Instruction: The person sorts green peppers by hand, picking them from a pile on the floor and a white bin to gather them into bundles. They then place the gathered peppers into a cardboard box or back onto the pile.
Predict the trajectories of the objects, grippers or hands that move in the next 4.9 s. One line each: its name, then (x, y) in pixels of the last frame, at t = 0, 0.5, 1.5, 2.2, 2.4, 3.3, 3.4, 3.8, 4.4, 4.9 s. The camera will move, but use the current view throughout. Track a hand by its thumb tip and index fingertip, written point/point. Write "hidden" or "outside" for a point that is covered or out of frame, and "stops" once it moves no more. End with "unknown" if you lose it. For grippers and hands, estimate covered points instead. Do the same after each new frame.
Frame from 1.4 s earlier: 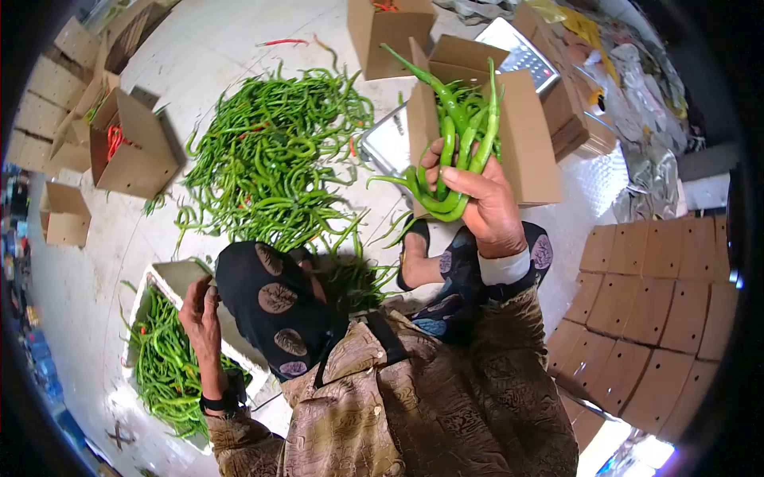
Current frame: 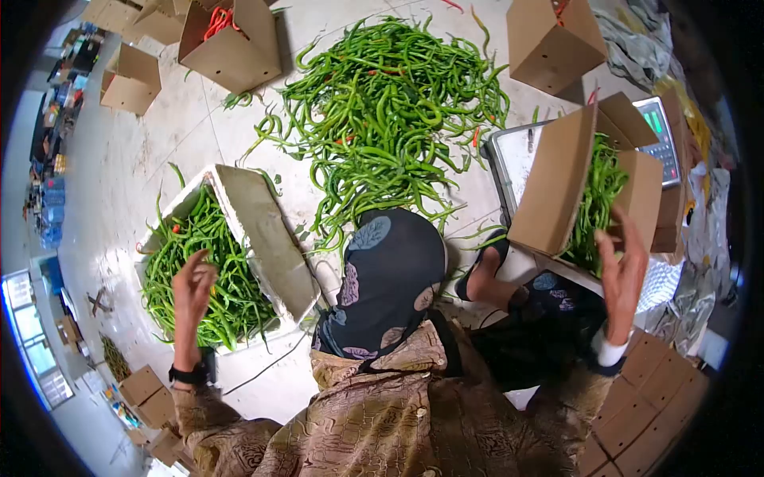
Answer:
large bunch of curly green peppers: hidden hidden hidden (388, 119) (387, 124) (377, 99) (377, 111) (379, 96) (388, 85) (435, 157)
small bunch of curved green peppers: hidden hidden hidden (437, 159) (420, 177) (448, 174) (460, 173) (493, 145) (532, 159) (611, 227)
left hand: (213, 271)/(207, 251) (362, 153)/(370, 142) (288, 220)/(289, 202) (380, 129)/(379, 128) (387, 124)/(370, 115) (380, 117)/(357, 103) (372, 126)/(357, 117) (370, 92)/(369, 82) (347, 67)/(360, 50) (393, 154)/(418, 131)
right hand: (600, 235)/(611, 213) (426, 218)/(429, 209) (441, 187)/(445, 179) (439, 168)/(445, 167) (407, 192)/(415, 176) (455, 177)/(455, 166) (466, 175)/(463, 165) (503, 138)/(495, 129) (562, 160)/(539, 132) (630, 229)/(620, 197)

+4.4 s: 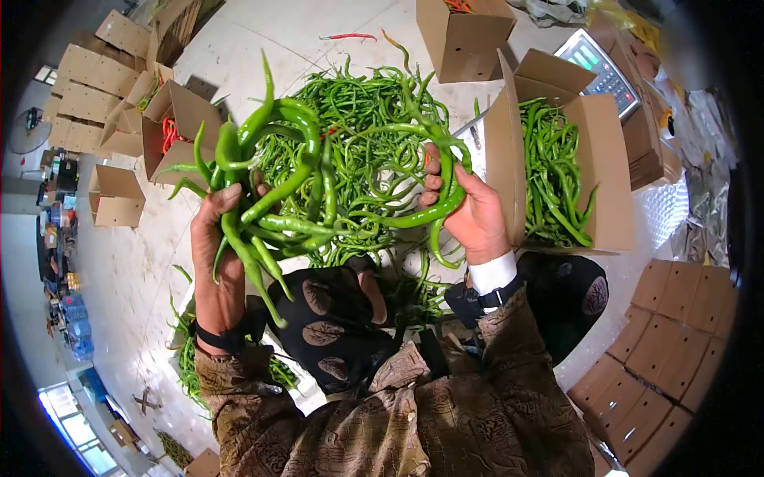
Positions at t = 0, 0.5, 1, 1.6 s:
large bunch of curly green peppers: (269, 185) (317, 229) (352, 218) (371, 232)
small bunch of curved green peppers: (432, 179) (533, 212) (581, 190) hidden
left hand: (229, 192)/(242, 164) (277, 244)/(300, 213) (318, 227)/(332, 207) (331, 243)/(356, 205)
right hand: (462, 165)/(432, 148) (557, 204)/(534, 174) (594, 191)/(601, 167) (473, 263)/(466, 239)

